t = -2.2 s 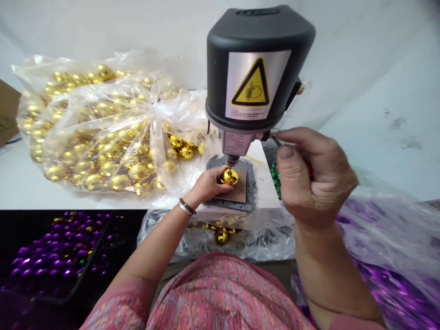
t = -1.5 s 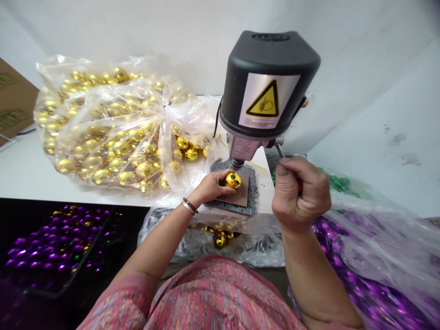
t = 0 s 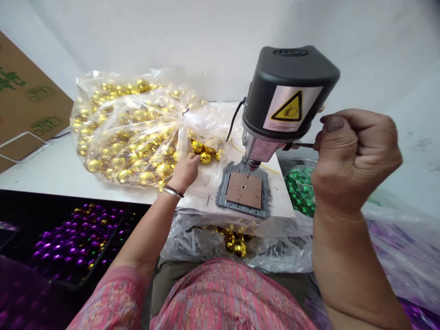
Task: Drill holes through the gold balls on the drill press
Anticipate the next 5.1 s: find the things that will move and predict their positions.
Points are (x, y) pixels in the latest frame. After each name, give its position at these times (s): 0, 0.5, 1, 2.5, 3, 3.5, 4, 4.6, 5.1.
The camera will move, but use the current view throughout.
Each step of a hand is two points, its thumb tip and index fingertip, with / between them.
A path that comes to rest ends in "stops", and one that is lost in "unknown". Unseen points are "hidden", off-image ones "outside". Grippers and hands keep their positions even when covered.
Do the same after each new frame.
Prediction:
gold ball: hidden (205, 159) (209, 170) (237, 178) (248, 179) (252, 180) stops
drill press feed lever: (308, 146) (308, 144) (310, 142) (307, 129) (305, 130) (312, 128) (307, 150) (302, 153) (302, 155)
left hand: (195, 163)/(202, 161) (189, 164)/(190, 167) (212, 178)/(213, 163) (237, 184)/(231, 172) (246, 187)/(241, 174) (249, 191)/(245, 173) (249, 191)/(249, 174) (249, 192)/(249, 177) (249, 192)/(249, 179)
right hand: (334, 121)/(322, 115) (320, 130)/(314, 125) (318, 132)/(313, 128) (335, 54)/(323, 75) (337, 50)/(319, 70) (344, 52)/(331, 80) (305, 161)/(302, 143) (297, 170)/(298, 157) (296, 173)/(304, 160)

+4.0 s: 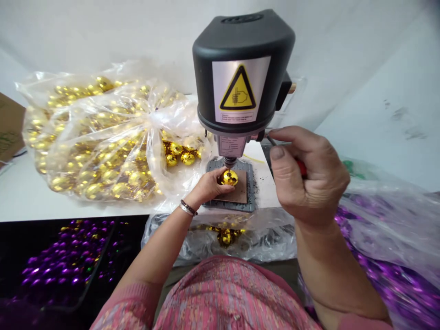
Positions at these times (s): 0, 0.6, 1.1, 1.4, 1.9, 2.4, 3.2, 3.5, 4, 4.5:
gold ball: (230, 178) (228, 179) (227, 179) (223, 184) (197, 254) hidden hidden hidden hidden hidden
gold ball: hidden hidden hidden hidden hidden (188, 159) (213, 177) (226, 176) (232, 178) (229, 179)
drill press feed lever: (274, 143) (271, 146) (271, 148) (277, 132) (275, 134) (276, 134) (279, 115) (280, 115) (280, 114) (276, 135)
left hand: (234, 188)/(232, 170) (233, 188)/(232, 172) (233, 188)/(233, 174) (229, 193)/(231, 173) (187, 158)/(186, 157) (196, 162)/(193, 154) (218, 179)/(218, 172) (231, 181)/(226, 174) (232, 189)/(228, 169) (233, 190)/(230, 170)
right hand: (273, 155)/(267, 135) (269, 164)/(266, 152) (268, 168)/(272, 154) (305, 84)/(288, 80) (303, 105)/(287, 93) (298, 109)/(283, 102) (296, 23)/(302, 52) (301, 16)/(305, 50) (300, 18)/(303, 53) (287, 119)/(292, 84)

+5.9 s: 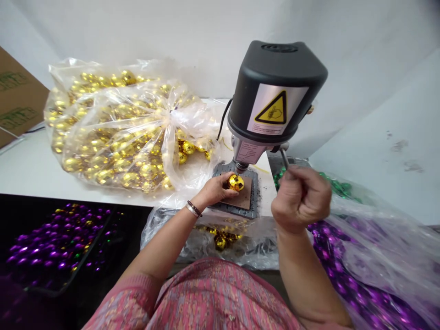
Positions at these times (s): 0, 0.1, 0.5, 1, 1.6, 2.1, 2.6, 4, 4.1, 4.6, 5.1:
gold ball: (236, 183) (235, 184) (224, 202) (214, 244) hidden hidden hidden hidden hidden hidden hidden
gold ball: hidden hidden hidden hidden (202, 158) (230, 181) (238, 180) (240, 183) (239, 183) (237, 183) (233, 188)
drill press feed lever: (285, 160) (291, 154) (296, 142) (295, 144) (297, 146) (301, 139) (295, 133) (287, 154) (287, 155) (284, 160) (294, 149)
left hand: (237, 194)/(237, 176) (237, 194)/(235, 175) (223, 214)/(232, 189) (186, 151)/(188, 145) (206, 165)/(203, 156) (228, 185)/(226, 178) (233, 190)/(230, 174) (237, 193)/(238, 180) (237, 194)/(238, 179) (238, 195)/(238, 181) (232, 201)/(236, 180)
right hand: (283, 176)/(287, 165) (301, 153)/(306, 136) (329, 99)/(311, 104) (324, 114)/(308, 113) (317, 129)/(304, 125) (333, 86)/(313, 106) (323, 57)/(328, 88) (284, 171)/(284, 156) (284, 173)/(284, 158) (277, 180)/(278, 170) (326, 124)/(308, 114)

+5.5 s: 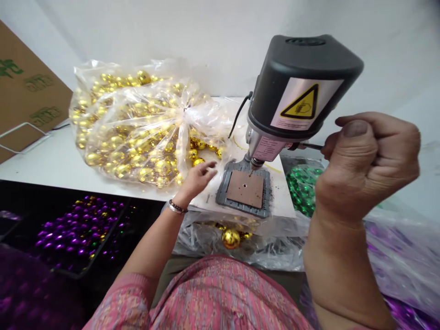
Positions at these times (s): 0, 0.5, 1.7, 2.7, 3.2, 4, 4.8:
gold ball: (199, 163) (209, 166) (242, 177) (248, 180) (248, 180) (248, 181) hidden
drill press feed lever: (315, 147) (316, 146) (319, 126) (317, 148) (309, 151) (312, 149) (314, 148)
left hand: (214, 172)/(216, 165) (212, 173)/(211, 158) (248, 183)/(242, 171) (250, 190)/(250, 172) (250, 190)/(250, 174) (249, 192)/(250, 177) (160, 166)/(149, 158)
right hand: (355, 130)/(333, 117) (346, 135)/(329, 123) (362, 40)/(346, 74) (323, 153)/(322, 131) (300, 169)/(304, 154) (318, 154)/(321, 139) (335, 134)/(330, 124)

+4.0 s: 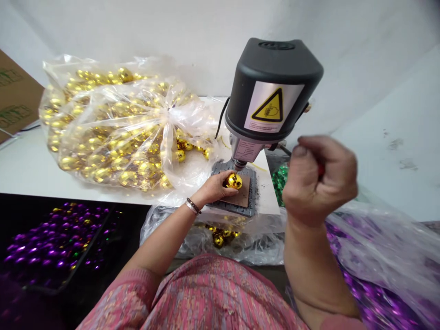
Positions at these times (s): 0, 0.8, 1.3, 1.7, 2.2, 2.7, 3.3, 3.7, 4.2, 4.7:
gold ball: hidden hidden hidden hidden hidden hidden hidden (187, 170) (208, 179) (216, 184)
drill press feed lever: (287, 151) (289, 151) (289, 150) (287, 152) (287, 153) (286, 153) (287, 150) (286, 150) (295, 143) (295, 130)
clear plastic bag of gold balls: (126, 128) (132, 133) (136, 131) (133, 124) (133, 126) (135, 135) (136, 132) (129, 128) stops
left hand: (236, 192)/(238, 177) (144, 170)/(132, 161) (118, 158)/(137, 149) (161, 161)/(152, 154) (190, 167)/(167, 148) (165, 194)/(160, 174) (182, 180)/(179, 165) (193, 181)/(185, 161) (205, 178)/(209, 170) (218, 189)/(213, 177)
right hand: (292, 156)/(294, 142) (305, 137)/(303, 127) (303, 140)/(299, 136) (302, 145)/(292, 146) (295, 153)/(291, 146) (295, 155)/(290, 147) (290, 160)/(287, 150) (290, 160)/(288, 151) (316, 128)/(300, 124) (330, 54)/(323, 83)

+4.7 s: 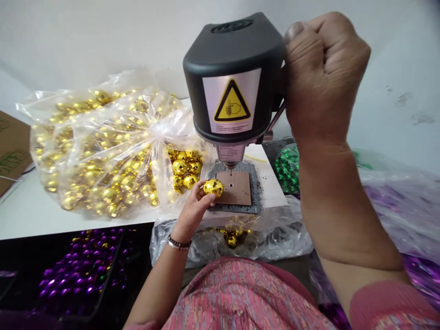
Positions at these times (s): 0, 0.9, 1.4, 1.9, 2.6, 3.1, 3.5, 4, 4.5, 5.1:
gold ball: (213, 189) (231, 181) (232, 181) (233, 181) (233, 182) (232, 183) (231, 196) hidden hidden hidden
gold ball: hidden hidden hidden hidden hidden hidden hidden (192, 180) (205, 181) (225, 179)
drill press feed lever: (276, 118) (276, 120) (278, 121) (270, 147) (270, 152) (272, 145) (270, 141) (268, 143) (272, 143) (276, 140)
left hand: (215, 194)/(209, 181) (233, 189)/(229, 172) (236, 191)/(233, 173) unknown
right hand: (294, 20)/(295, 57) (310, 19)/(281, 52) (303, 38)/(279, 63) (276, 158)/(269, 140) (271, 170)/(272, 159) (286, 145)/(282, 131) (299, 113)/(280, 108) (302, 116)/(280, 116) (300, 123)/(279, 120) (298, 120)/(274, 118)

